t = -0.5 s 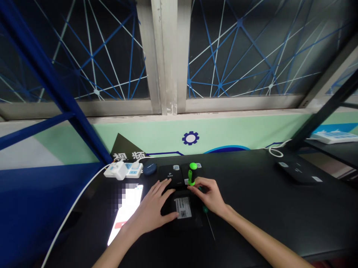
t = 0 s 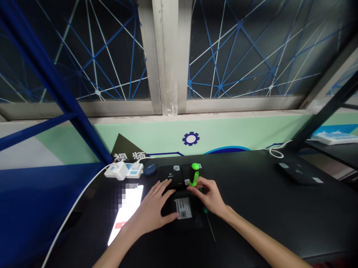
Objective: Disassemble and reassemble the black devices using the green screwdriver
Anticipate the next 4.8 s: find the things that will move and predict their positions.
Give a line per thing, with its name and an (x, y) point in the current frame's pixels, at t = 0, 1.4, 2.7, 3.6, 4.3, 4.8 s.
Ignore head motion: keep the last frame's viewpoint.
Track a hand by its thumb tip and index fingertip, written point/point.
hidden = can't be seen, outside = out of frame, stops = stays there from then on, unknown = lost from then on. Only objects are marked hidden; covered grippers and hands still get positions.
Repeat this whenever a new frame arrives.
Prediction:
bright green and black screwdriver: (194, 179) (202, 173) (200, 178) (198, 182) stops
right hand: (190, 188)/(191, 191) (195, 182)/(195, 184) (195, 186)/(199, 192) (192, 188)/(196, 194) (193, 189)/(195, 194) (191, 189)/(198, 193)

